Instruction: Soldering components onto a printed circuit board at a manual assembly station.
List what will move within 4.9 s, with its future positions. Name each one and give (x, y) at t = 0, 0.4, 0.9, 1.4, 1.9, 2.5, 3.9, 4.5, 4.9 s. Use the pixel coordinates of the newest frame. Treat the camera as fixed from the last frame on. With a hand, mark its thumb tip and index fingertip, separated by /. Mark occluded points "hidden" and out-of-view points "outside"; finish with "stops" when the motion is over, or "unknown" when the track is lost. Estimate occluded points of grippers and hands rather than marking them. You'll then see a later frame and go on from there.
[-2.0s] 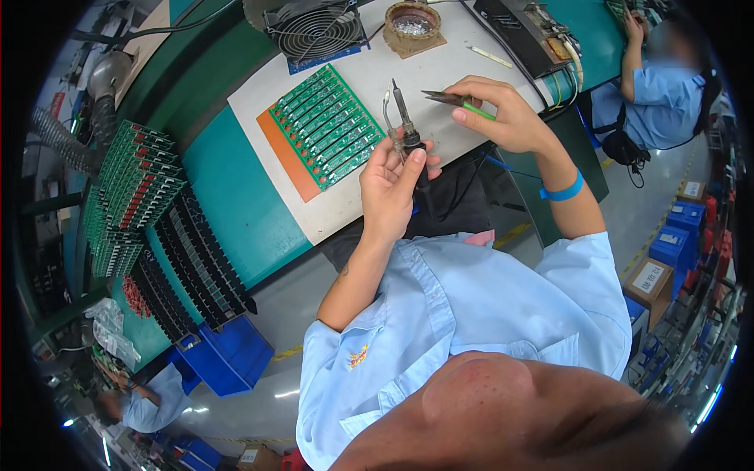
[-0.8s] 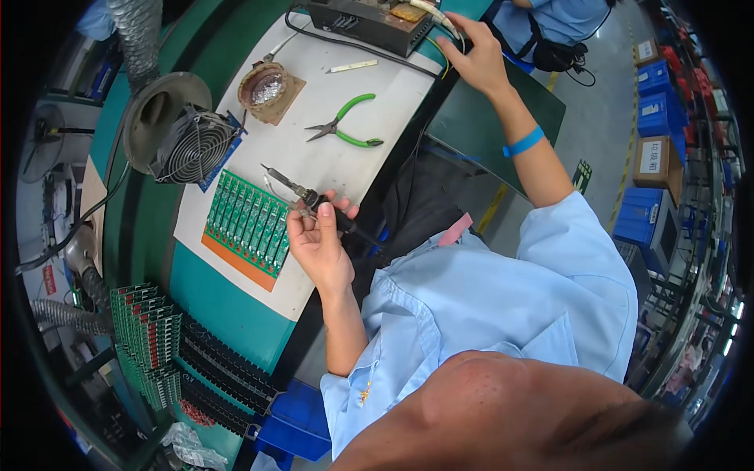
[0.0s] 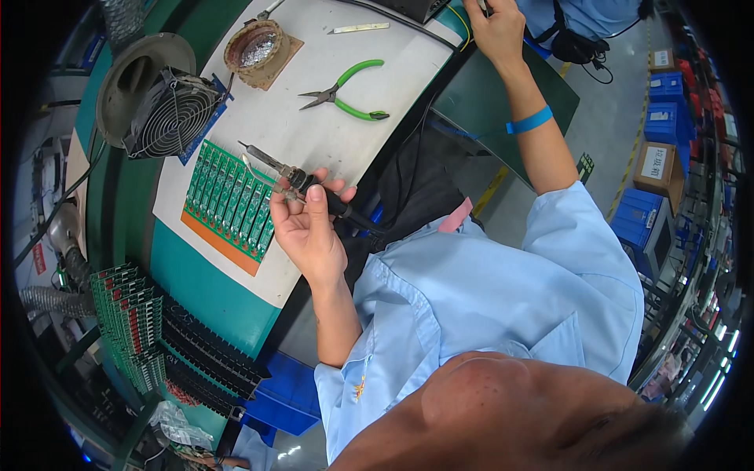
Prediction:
black soldering iron: (306, 184) (306, 183) (305, 182) (306, 179) (302, 173) (302, 183) (316, 133) (333, 47) (344, 39)
green-handled pliers: (337, 94) (337, 94) (337, 94) (337, 94) (348, 88) outside outside stops
left hand: (314, 190)/(290, 173) (311, 190)/(294, 173) (318, 188)/(291, 172) (319, 189)/(295, 173) (316, 185)/(293, 167) (304, 186)/(288, 169) (315, 155)/(323, 126) (302, 281)/(280, 267) (237, 297)/(243, 310)
right hand: (470, 7)/(473, 10) (469, 4)/(473, 8) outside/(471, 2) (464, 24)/outside (367, 107)/(355, 69) outside (345, 170)/(335, 126) (341, 65)/(344, 36) (356, 63)/(366, 37)

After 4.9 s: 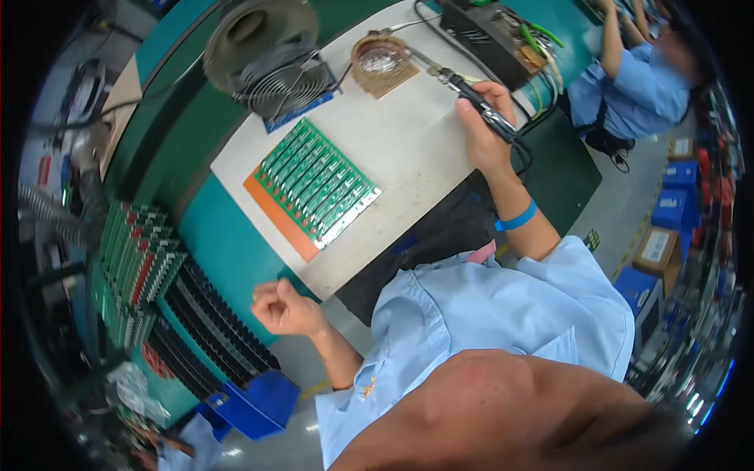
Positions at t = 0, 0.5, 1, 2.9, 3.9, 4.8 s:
black soldering iron: (456, 84) (423, 62) (413, 82) (416, 82) (418, 94) (412, 89)
left hand: (277, 280)/(280, 295) (315, 254)/(286, 248) (261, 186)/(237, 170) (229, 305)/(203, 312) (336, 262)/(288, 236) (301, 251)/(282, 230)
right hand: (460, 106)/(472, 88) (438, 86)/(436, 63) (416, 115)/(417, 86) (423, 108)/(426, 84) (420, 119)/(419, 94) (420, 119)/(421, 92)

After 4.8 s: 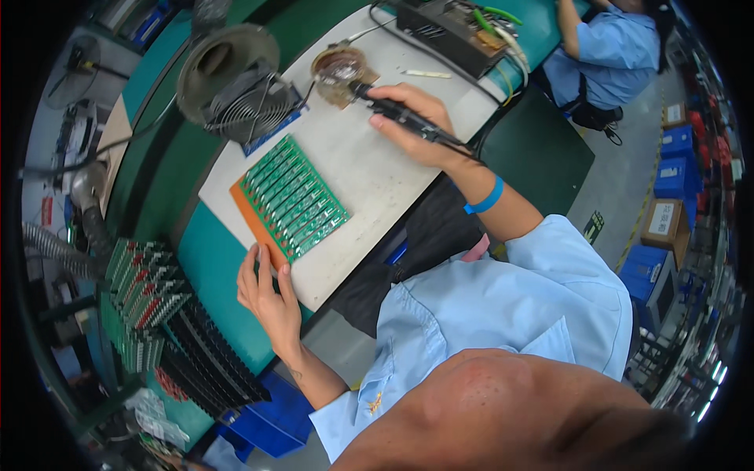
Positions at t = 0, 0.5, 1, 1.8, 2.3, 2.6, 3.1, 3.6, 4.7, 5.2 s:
black soldering iron: (366, 93) (380, 89) (380, 87) (376, 92) (375, 93) (383, 99) (385, 102) (386, 103) (402, 77) (405, 73)
left hand: (287, 265)/(267, 247) (279, 262)/(260, 244) (228, 185)/(214, 173) (236, 192)/(229, 182) (298, 160)/(287, 151) (339, 95)/(348, 101) (342, 94)/(351, 98) (342, 93)/(350, 97) (212, 190)/(213, 190) (227, 186)/(226, 186)
right hand: (380, 121)/(375, 94) (389, 117)/(387, 91) (390, 115)/(386, 91) (388, 120)/(381, 94) (386, 123)/(379, 97) (396, 129)/(388, 105) (400, 134)/(391, 111) (401, 132)/(392, 110) (421, 100)/(414, 79) (419, 95)/(413, 75)

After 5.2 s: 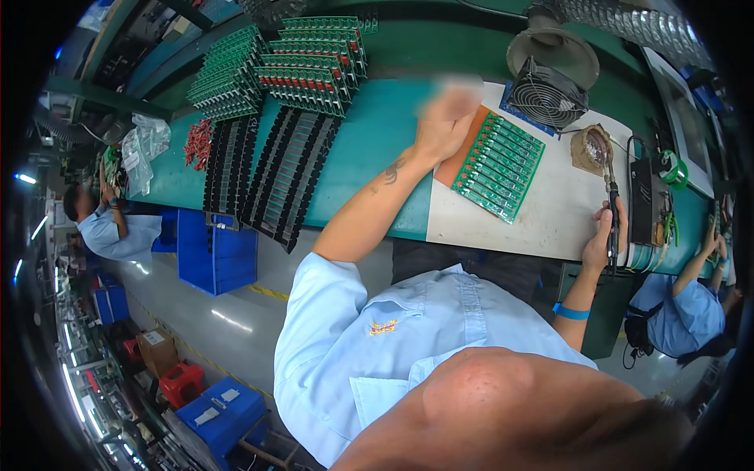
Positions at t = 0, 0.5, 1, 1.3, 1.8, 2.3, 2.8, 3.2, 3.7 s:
green circuit board panel: hidden (370, 28) (339, 37) (368, 36) (415, 36) (449, 38) (461, 40) (212, 107) (225, 108)
left hand: (476, 105)/(471, 102) (444, 68)/(425, 45) (411, 23)/(381, 17) (427, 20)/(393, 17) (431, 15)/(404, 8) (443, 27)/(441, 15) (410, 39)/(419, 37) (170, 121)/(174, 106) (198, 117)/(203, 106)
right hand: (607, 211)/(614, 197) (599, 203)/(609, 190) (592, 204)/(607, 189) (592, 205)/(607, 190) (592, 203)/(607, 190) (597, 205)/(609, 191) (603, 203)/(612, 189) (606, 202)/(615, 189) (612, 200)/(619, 187)

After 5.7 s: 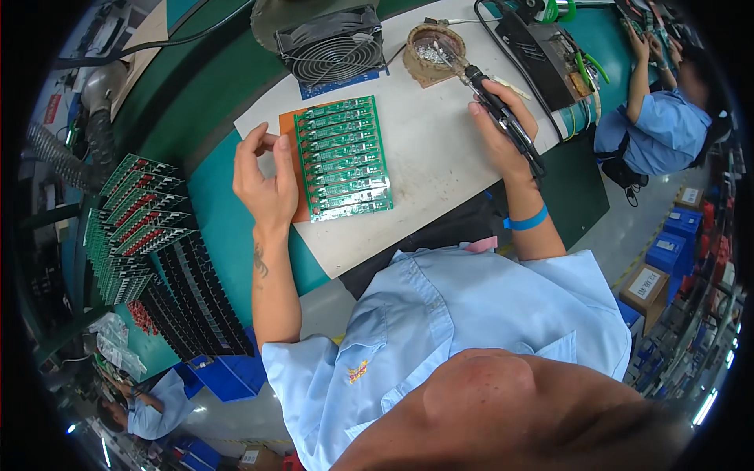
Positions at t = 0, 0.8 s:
left hand: (288, 137)/(270, 123) (297, 142)/(286, 130)

